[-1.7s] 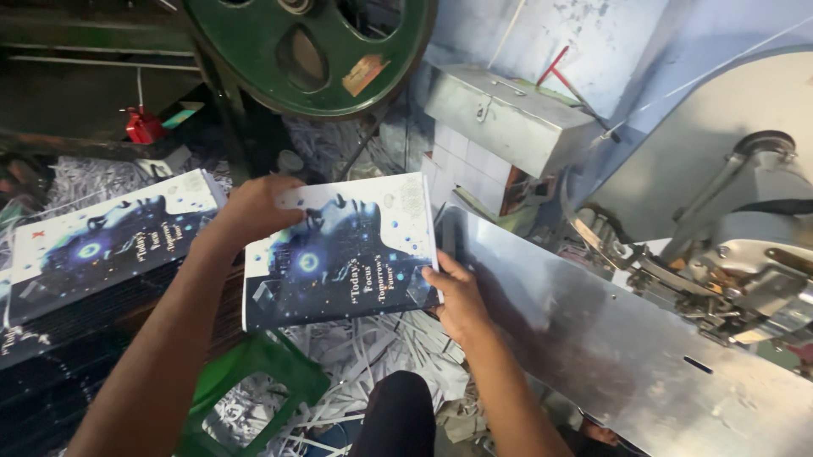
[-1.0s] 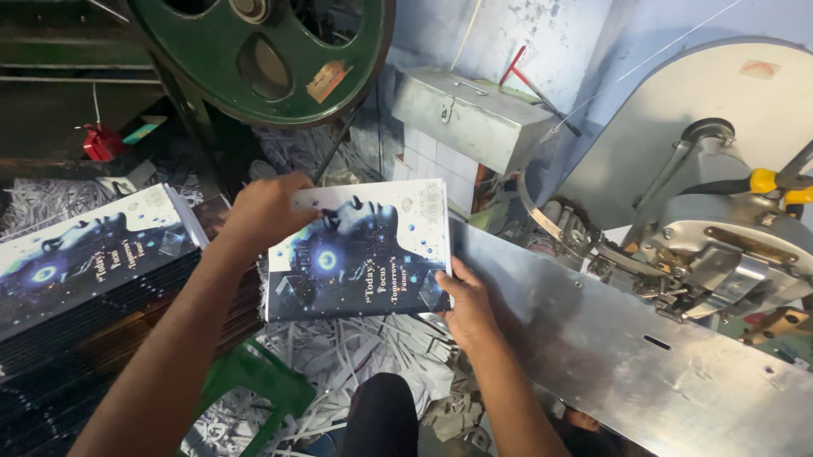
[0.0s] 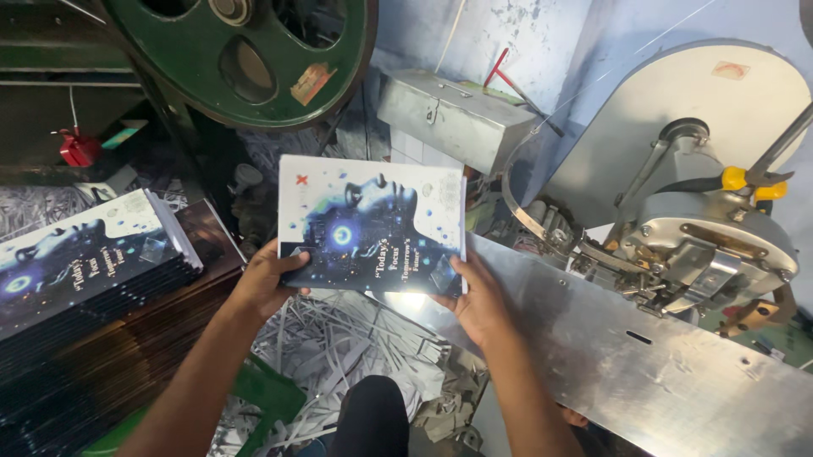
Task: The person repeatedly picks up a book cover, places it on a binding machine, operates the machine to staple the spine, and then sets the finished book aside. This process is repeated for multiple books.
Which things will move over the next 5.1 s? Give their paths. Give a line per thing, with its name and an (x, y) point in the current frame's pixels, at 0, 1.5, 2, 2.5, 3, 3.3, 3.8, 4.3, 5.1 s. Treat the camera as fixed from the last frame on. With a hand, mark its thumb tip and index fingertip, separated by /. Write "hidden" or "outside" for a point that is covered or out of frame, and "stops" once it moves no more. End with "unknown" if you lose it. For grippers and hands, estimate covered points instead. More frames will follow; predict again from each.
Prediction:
navy and white notebook with face cover: (371, 226) (431, 263) (449, 280) (475, 293) (486, 296) (505, 307) (540, 329) (562, 339) (571, 345)
left hand: (306, 253)/(309, 240) (367, 197)/(371, 195) (401, 216)/(395, 212) (425, 225)/(416, 225) (438, 230)/(424, 230) (453, 239)/(441, 242) (487, 256)/(471, 255) (505, 268)/(489, 265) (514, 269)/(494, 265)
right hand: (460, 261)/(451, 243) (507, 270)/(500, 263) (529, 276)/(526, 288) (556, 286)/(559, 311) (573, 292)/(576, 313) (597, 302)/(597, 321) (639, 326)/(647, 346) (662, 342)/(690, 311) (673, 355)/(690, 319)

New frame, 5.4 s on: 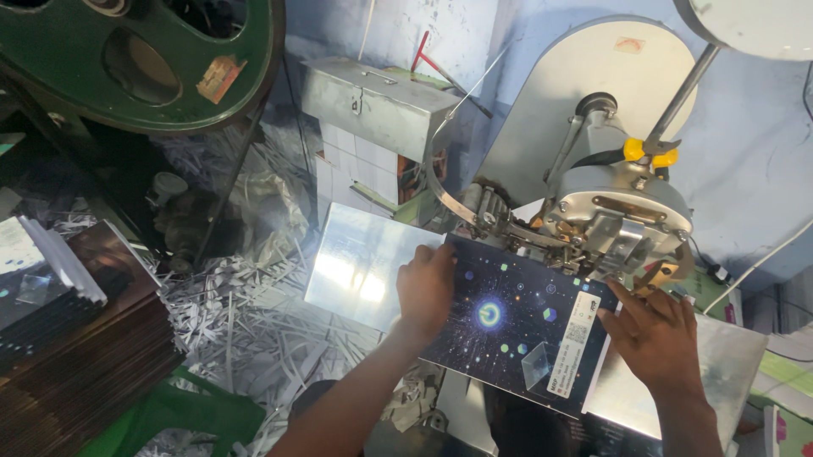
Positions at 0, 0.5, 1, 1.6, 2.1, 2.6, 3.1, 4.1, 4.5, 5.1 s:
navy and white notebook with face cover: (511, 322) (554, 338) (557, 338) (594, 353) (621, 359) (628, 362) (629, 368) (726, 393) outside outside
left hand: (450, 260)/(451, 249) (487, 280)/(493, 266) (487, 282)/(495, 265) (510, 301)/(528, 283) (537, 306)/(550, 289) (542, 309)/(556, 288) (544, 314)/(554, 291) (532, 323)/(552, 301) (535, 334)/(554, 300) (534, 340)/(552, 302)
right hand: (602, 320)/(613, 284) (648, 335)/(660, 299) (652, 335)/(666, 298) (599, 314)/(615, 283) (597, 320)/(619, 283) (603, 323)/(623, 285) (607, 327)/(624, 287) (793, 406)/(807, 385) outside outside

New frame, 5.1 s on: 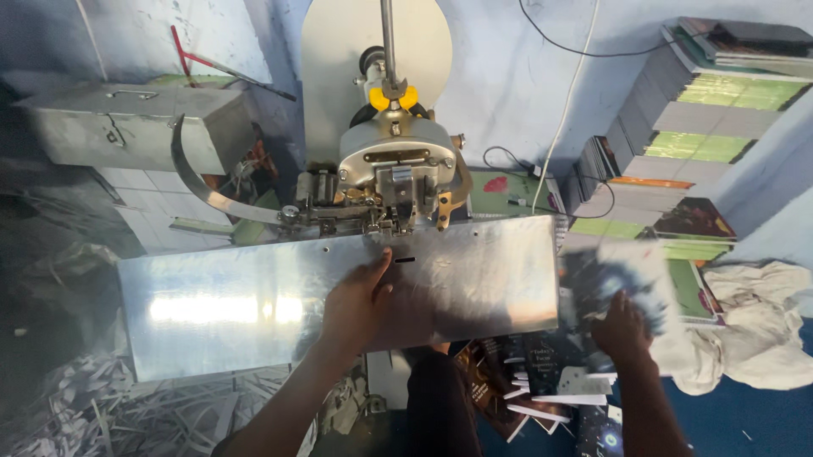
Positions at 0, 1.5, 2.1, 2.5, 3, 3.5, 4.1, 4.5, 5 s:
left hand: (387, 290)/(387, 249) (385, 291)/(385, 249) (361, 308)/(360, 260) (274, 327)/(265, 284) (131, 360)/(117, 348) outside outside outside outside
right hand: (589, 317)/(622, 287) (507, 227)/(527, 192) (424, 254)/(428, 225) (340, 267)/(332, 245) (259, 264)/(233, 240) (219, 263)/(211, 231) (214, 264)/(206, 232) (185, 273)/(168, 248) outside

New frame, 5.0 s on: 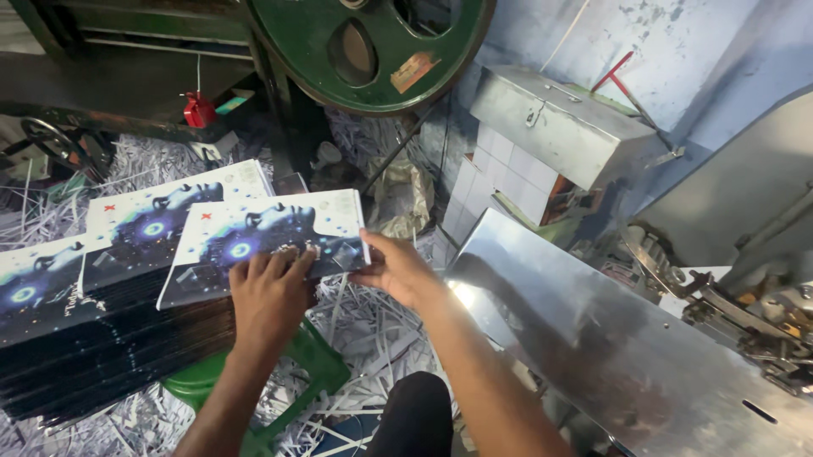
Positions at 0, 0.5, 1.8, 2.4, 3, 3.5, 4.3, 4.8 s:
navy and white notebook with face cover: (263, 248) (320, 259) (545, 305) (544, 295) (526, 279) (528, 264) (559, 280) (549, 290)
left hand: (307, 282)/(310, 251) (352, 322)/(354, 281) (461, 240)/(457, 212) (415, 250)/(417, 245) (399, 286)/(403, 267) (364, 253)/(374, 235) (431, 166)/(438, 176) (466, 209)/(464, 206)
right hand: (367, 234)/(355, 239) (400, 278)/(401, 256) (563, 334)/(559, 308) (568, 331)/(563, 305) (561, 326)/(560, 294) (540, 343)/(537, 321) (594, 292)/(579, 283) (610, 298)/(598, 303)

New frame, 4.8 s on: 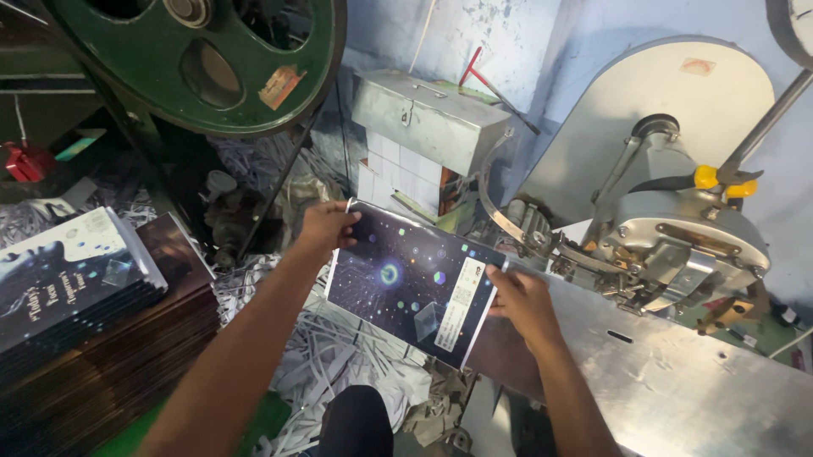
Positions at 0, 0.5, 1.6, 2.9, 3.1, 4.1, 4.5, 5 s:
navy and white notebook with face cover: (413, 282) (428, 293) (488, 323) (539, 347) (538, 346) (597, 376) (600, 376) (633, 391)
left hand: (357, 216)/(356, 213) (378, 226)/(369, 226) (437, 247)/(423, 247) (484, 270)/(468, 268) (482, 267)/(467, 254) (521, 308)/(539, 287) (525, 309)/(541, 287) (544, 322)/(566, 299)
right hand: (493, 273)/(487, 279) (505, 282)/(509, 302) (582, 313)/(588, 331) (642, 350)/(653, 316) (641, 349)/(653, 315) (708, 380)/(723, 345) (712, 380)/(727, 345) (643, 353)/(658, 317)

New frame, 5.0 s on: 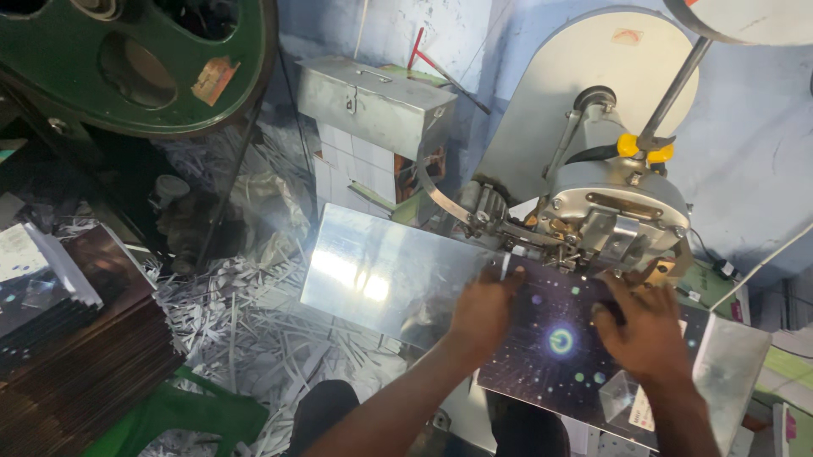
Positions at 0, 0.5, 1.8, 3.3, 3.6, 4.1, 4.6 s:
navy and white notebook with face cover: (588, 349) (620, 358) (664, 377) outside hidden hidden hidden
left hand: (503, 294)/(522, 270) (532, 301)/(550, 281) (529, 309)/(547, 283) (533, 340)/(544, 290) (533, 340)/(544, 289) (532, 340)/(544, 287) (525, 340)/(536, 300)
right hand: (596, 313)/(608, 277) (593, 310)/(613, 272) (701, 353)/(698, 293) outside (766, 453)/outside (800, 389)/outside (674, 348)/(733, 330)

